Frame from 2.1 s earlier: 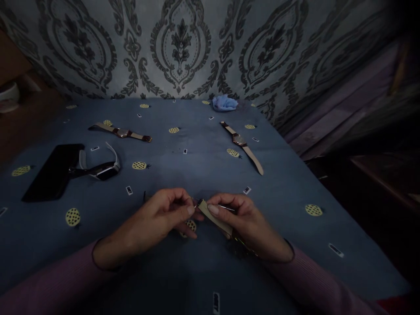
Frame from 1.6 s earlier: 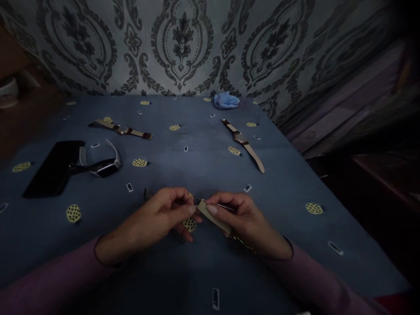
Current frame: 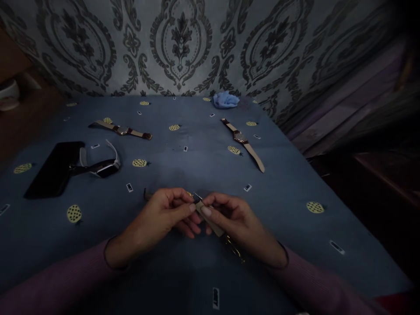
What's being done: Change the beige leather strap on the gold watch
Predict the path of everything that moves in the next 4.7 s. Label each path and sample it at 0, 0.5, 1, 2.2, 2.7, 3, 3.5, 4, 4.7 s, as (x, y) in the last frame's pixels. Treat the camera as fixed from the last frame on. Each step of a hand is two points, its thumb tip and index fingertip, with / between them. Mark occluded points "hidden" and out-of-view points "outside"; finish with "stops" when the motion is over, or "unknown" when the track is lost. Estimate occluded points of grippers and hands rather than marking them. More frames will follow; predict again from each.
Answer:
gold watch case: (190, 196) (187, 200) (188, 201) (185, 205) stops
beige strap with gold clasp: (215, 225) (222, 220) (220, 215) (218, 220) (216, 222) stops
thin metal spring bar tool: (205, 201) (214, 200) (223, 199) (221, 205) (218, 207) stops
left hand: (205, 206)/(196, 209) (185, 207)/(185, 199) (190, 207)/(189, 202) (190, 205)/(189, 207) (189, 208)/(188, 208) (190, 209)/(189, 209) stops
right hand: (199, 209)/(199, 213) (204, 204)/(206, 213) (200, 205)/(206, 207) (200, 213)/(203, 214) (199, 214)/(200, 215) (199, 214)/(201, 215) (199, 218)/(201, 217) (198, 216)/(201, 217) (198, 214)/(201, 218)

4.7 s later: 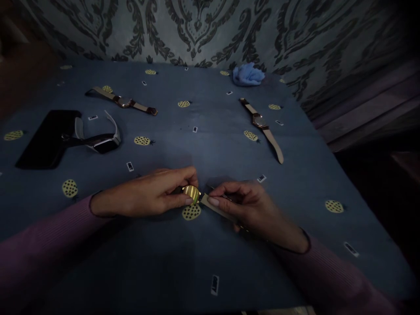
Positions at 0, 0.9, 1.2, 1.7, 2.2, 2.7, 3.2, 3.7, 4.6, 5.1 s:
gold watch case: (191, 193) (191, 194) (192, 194) (191, 196) (192, 197) (191, 199) (190, 198) (189, 202) stops
beige strap with gold clasp: (223, 213) (223, 214) (223, 215) (223, 216) (224, 219) (224, 221) (221, 225) (222, 223) (226, 222) (223, 225)
thin metal spring bar tool: (227, 198) (226, 198) (226, 198) (227, 200) (227, 202) (227, 204) (223, 208) (225, 205) (228, 201) (226, 205)
left hand: (197, 198)/(194, 198) (196, 199)/(194, 199) (196, 200)/(194, 199) (196, 200)/(194, 200) (195, 201)/(194, 199) (195, 202)/(193, 199) (193, 202)/(194, 204) (190, 205)/(193, 204) stops
right hand: (206, 201)/(207, 205) (205, 202)/(207, 206) (203, 204)/(207, 208) (205, 205)/(208, 210) (204, 208)/(207, 212) (203, 207)/(206, 215) (195, 215)/(204, 218) (202, 210)/(206, 215) (205, 207)/(209, 208) (201, 207)/(208, 213)

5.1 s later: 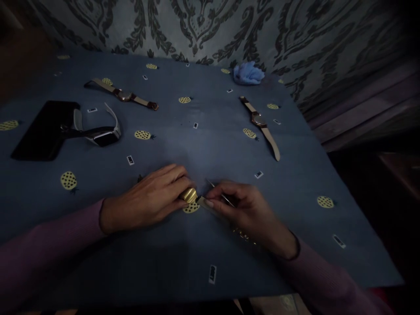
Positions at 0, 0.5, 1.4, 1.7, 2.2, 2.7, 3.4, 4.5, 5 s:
thin metal spring bar tool: (226, 199) (225, 200) (221, 195) (220, 195) (219, 194) (219, 195) (218, 197) stops
left hand: (190, 199)/(192, 198) (188, 199)/(191, 195) (190, 195)/(197, 189) (188, 195)/(196, 188) (189, 195)/(195, 189) (189, 195)/(194, 188) (190, 196)/(192, 194) (187, 196)/(187, 205) (189, 205)/(196, 204)

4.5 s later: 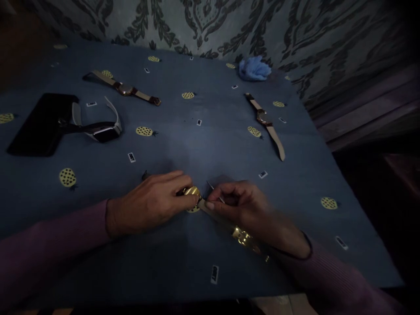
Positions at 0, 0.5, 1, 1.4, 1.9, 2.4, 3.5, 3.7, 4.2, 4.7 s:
beige strap with gold clasp: (223, 221) (221, 225) (218, 226) (219, 227) (218, 232) stops
thin metal spring bar tool: (221, 199) (219, 198) (219, 200) (221, 203) (222, 193) (210, 205) (209, 204) (210, 205) (209, 205) (207, 203)
left hand: (190, 195)/(190, 204) (192, 205)/(199, 203) (193, 206)/(198, 203) (194, 209)/(196, 205) (194, 206)/(195, 204) (194, 207)/(198, 204) (195, 208)/(196, 206) (193, 206)/(195, 205) (195, 207)/(193, 206) (191, 206)/(188, 210)
right hand: (201, 205)/(211, 210) (200, 204)/(210, 207) (199, 205)/(209, 212) (203, 205)/(200, 206) (219, 202)/(201, 190) (210, 207)/(209, 222) (210, 206)/(211, 223) (211, 207)/(213, 224) (208, 206)/(217, 226) (208, 207)/(220, 227)

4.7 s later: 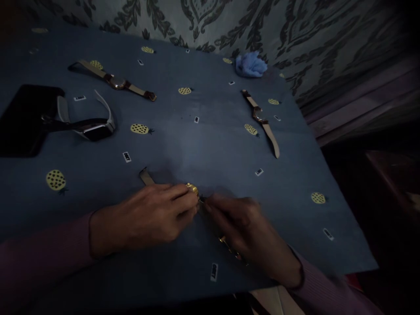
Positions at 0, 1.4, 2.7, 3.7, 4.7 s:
beige strap with gold clasp: (214, 227) (214, 227) (213, 228) (211, 232) (205, 222)
thin metal spring bar tool: (206, 203) (207, 204) (216, 207) (223, 205) (213, 213)
left hand: (191, 207)/(187, 211) (194, 205)/(184, 215) (186, 193)/(185, 194) (181, 174)/(194, 181) (195, 195)/(200, 193)
right hand: (207, 207)/(220, 227) (208, 206)/(213, 224) (208, 209)/(217, 221) (199, 203)/(203, 206) (200, 221)/(203, 211)

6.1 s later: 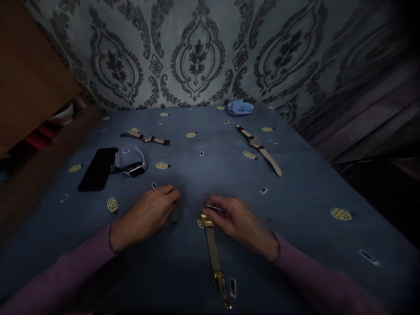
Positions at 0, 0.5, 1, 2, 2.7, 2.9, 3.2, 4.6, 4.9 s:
gold watch case: (207, 219) (208, 221) (209, 220) (201, 206) (197, 203) (198, 204) (202, 207) stops
beige strap with gold clasp: (214, 255) (216, 257) (209, 247) (177, 203) (185, 201) (186, 202) (170, 199) stops
plain beige leather strap: (175, 213) (189, 198) (191, 198) (223, 203) (223, 193) (223, 193) (219, 203) (232, 218) (224, 222)
thin metal spring bar tool: (215, 208) (193, 183) (195, 183) (237, 193) (215, 211) (214, 211) (230, 206) (239, 211) (230, 213)
left hand: (174, 201)/(176, 209) (193, 248)/(210, 249) (212, 292)/(215, 288) (168, 204)/(173, 202) (179, 201)/(184, 206) (177, 201)/(186, 201) (179, 217)/(180, 223) (212, 217)/(205, 215) (210, 211)/(201, 210)
right hand: (204, 208)/(209, 217) (184, 189)/(184, 183) (187, 184)/(190, 187) (227, 193)/(227, 193) (199, 214)/(195, 203) (203, 213)/(200, 198) (223, 204)/(214, 193) (224, 208)/(231, 220) (217, 213)/(217, 222)

